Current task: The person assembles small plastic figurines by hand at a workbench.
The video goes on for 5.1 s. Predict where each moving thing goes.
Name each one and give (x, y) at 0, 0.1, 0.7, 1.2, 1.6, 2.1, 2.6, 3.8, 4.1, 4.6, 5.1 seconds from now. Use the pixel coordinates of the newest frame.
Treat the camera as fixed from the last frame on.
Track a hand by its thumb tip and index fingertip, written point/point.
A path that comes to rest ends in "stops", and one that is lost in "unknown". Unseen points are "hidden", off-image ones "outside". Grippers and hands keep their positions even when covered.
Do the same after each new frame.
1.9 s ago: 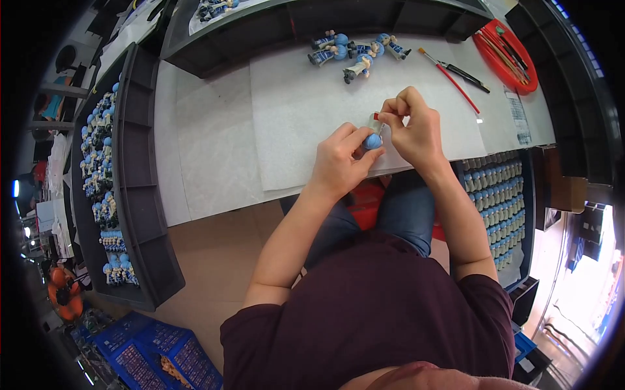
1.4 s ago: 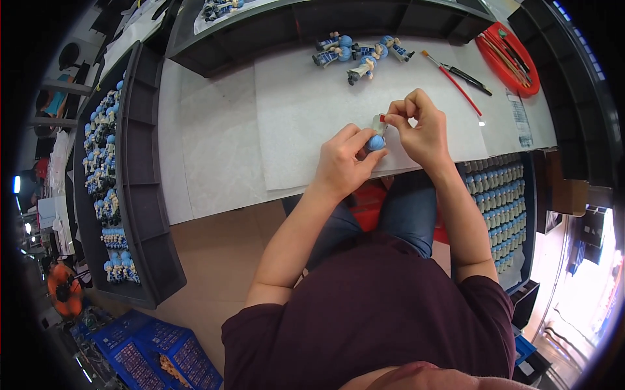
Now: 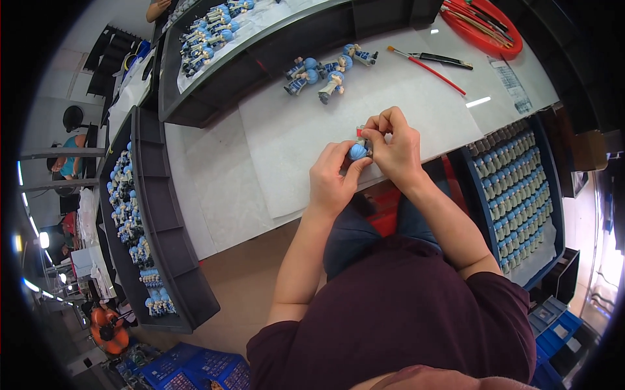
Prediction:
blue-haired figurine: (360, 145) (360, 145) (363, 141) (361, 144) (357, 145) (367, 146) (551, 213) hidden hidden hidden hidden
small red eraser block: (360, 133) (359, 140) (381, 107) (381, 127) (390, 107) stops
blue-haired figurine: (331, 87) (331, 87) (331, 87) (331, 87) (331, 87) (331, 87) (331, 87) (331, 85) (337, 106) (333, 143) (335, 147)
left hand: (368, 160)/(357, 146) (367, 160)/(356, 146) (364, 160)/(356, 144) (360, 160)/(344, 139) (354, 160)/(335, 133) (355, 163)/(335, 129) (328, 154)/(323, 135) (340, 90)/(328, 76) (340, 114)/(325, 91) (310, 140)/(314, 125) (312, 139)/(320, 128)
right hand: (368, 132)/(380, 129) (369, 138)/(380, 136) (389, 106)/(402, 108) (387, 127)/(408, 129) (389, 105)/(399, 97) (384, 152)/(385, 137) (548, 215)/(552, 215) (551, 167)/(556, 159) (431, 151)/(429, 140) (351, 154)/(341, 142) (348, 165)/(340, 141)

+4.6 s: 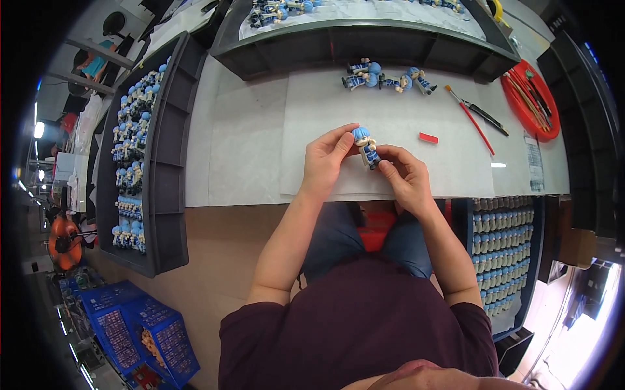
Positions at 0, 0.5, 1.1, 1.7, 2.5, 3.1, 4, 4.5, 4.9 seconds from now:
small red eraser block: (428, 137) (428, 137) (428, 137) (428, 137) (428, 137) (414, 148) (396, 152) (390, 152) (389, 146)
blue-haired figurine: (366, 147) (367, 152) (369, 152) (369, 151) (374, 149) (380, 151) (383, 159) stops
left hand: (349, 136)/(357, 124) (351, 136)/(361, 129) (353, 136)/(363, 130) (358, 144)/(361, 129) (364, 154)/(368, 133) (380, 169)/(375, 146) (385, 179)/(382, 160) stops
right hand: (379, 165)/(375, 150) (373, 173)/(374, 149) (373, 175)/(376, 148) (374, 172)/(388, 139) (389, 159)/(398, 136) (422, 143)/(415, 137) (396, 154)/(406, 143) (392, 152)/(409, 154) (394, 150)/(413, 153)

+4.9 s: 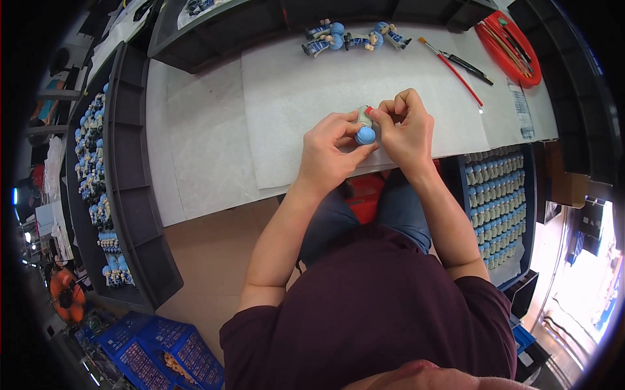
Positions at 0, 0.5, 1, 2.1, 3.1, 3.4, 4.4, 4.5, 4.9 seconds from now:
small red eraser block: (369, 111) (371, 112) (372, 118) (370, 122) (395, 96) (400, 96) (367, 116) (366, 119) (400, 89)
right hand: (376, 114)/(398, 115) (376, 113)/(398, 115) (377, 117)/(399, 119) (375, 115)/(395, 119) (403, 93)/(420, 95) (407, 99)/(421, 93) (377, 114)/(390, 109) (374, 122)/(387, 117) (406, 93)/(420, 89)

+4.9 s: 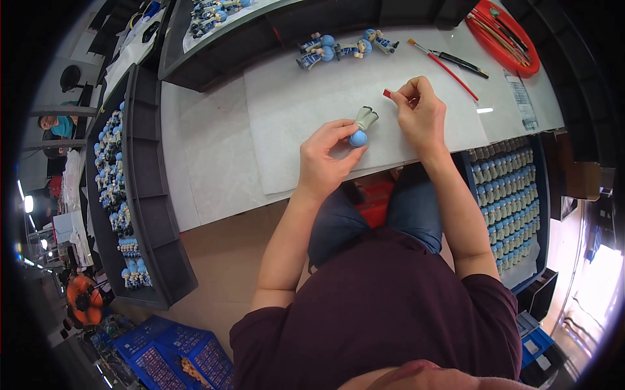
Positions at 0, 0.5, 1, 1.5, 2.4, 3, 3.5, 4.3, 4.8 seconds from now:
blue-haired figurine: (362, 127) (363, 129) (509, 144) (529, 246) hidden hidden hidden hidden hidden
blue-haired figurine: (315, 58) (315, 58) (315, 58) (315, 58) (311, 60) (321, 71) (326, 97) (336, 113) (333, 120)
left hand: (360, 148)/(356, 126) (353, 147)/(349, 125) (336, 148)/(331, 123) (327, 143)/(326, 125) (319, 77)/(314, 64) (313, 80)/(305, 75) (330, 127)/(329, 122) (313, 108)/(323, 95) (312, 111)/(321, 97)
right hand: (396, 96)/(408, 91) (392, 124)/(391, 103) (508, 153)/(520, 146) (528, 253)/(533, 251) (541, 186)/(546, 179) (358, 123)/(356, 105) (350, 124)/(348, 101) (346, 133)/(350, 101) (338, 146)/(339, 115)

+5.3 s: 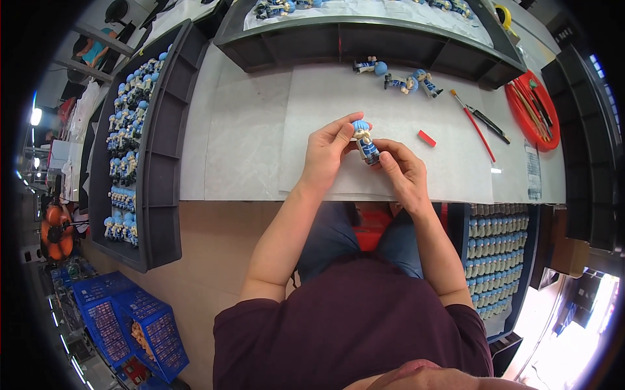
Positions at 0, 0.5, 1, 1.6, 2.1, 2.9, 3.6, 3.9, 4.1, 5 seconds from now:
blue-haired figurine: (365, 142) (368, 141) (368, 139) (372, 140) (407, 149) (507, 305) hidden hidden hidden hidden
blue-haired figurine: (370, 67) (370, 67) (370, 67) (370, 67) (370, 67) (370, 67) (370, 67) (370, 67) (367, 67) (372, 141)
left hand: (349, 123)/(363, 115) (352, 125)/(362, 115) (356, 130)/(360, 117) (359, 139)/(362, 117) (344, 140)/(349, 118) (328, 127)/(334, 113) (323, 136)/(324, 124) (384, 123)/(389, 115) (360, 68)/(362, 57) (348, 122)/(359, 114)
right hand: (382, 154)/(374, 142) (373, 162)/(379, 138) (374, 163)/(387, 132) (374, 160)/(391, 130) (411, 161)/(422, 145) (505, 307)/(509, 308) (508, 297)/(514, 298) (526, 297)/(533, 300) (536, 256)/(546, 252) (383, 151)/(383, 123)

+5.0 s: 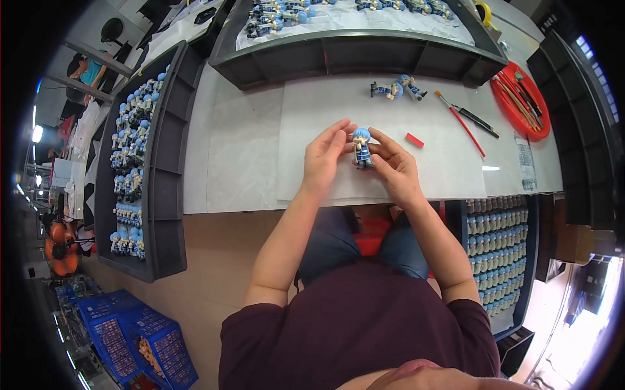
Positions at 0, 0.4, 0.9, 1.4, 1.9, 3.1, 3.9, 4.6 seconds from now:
blue-haired figurine: (362, 147) (357, 147) (355, 146) (356, 145) (356, 146) (356, 147) (510, 268) (450, 336)
left hand: (339, 130)/(348, 122) (342, 136)/(346, 126) (340, 135)/(344, 125) (340, 136)/(344, 125) (341, 136)/(346, 125) (344, 142)/(346, 123) (338, 150)/(345, 136) (337, 146)/(344, 135)
right hand: (373, 156)/(372, 129) (375, 154)/(369, 134) (366, 163)/(368, 138) (360, 171)/(367, 139) (360, 172)/(367, 139) (379, 164)/(375, 136) (502, 267)/(516, 262) (445, 341)/(452, 331)

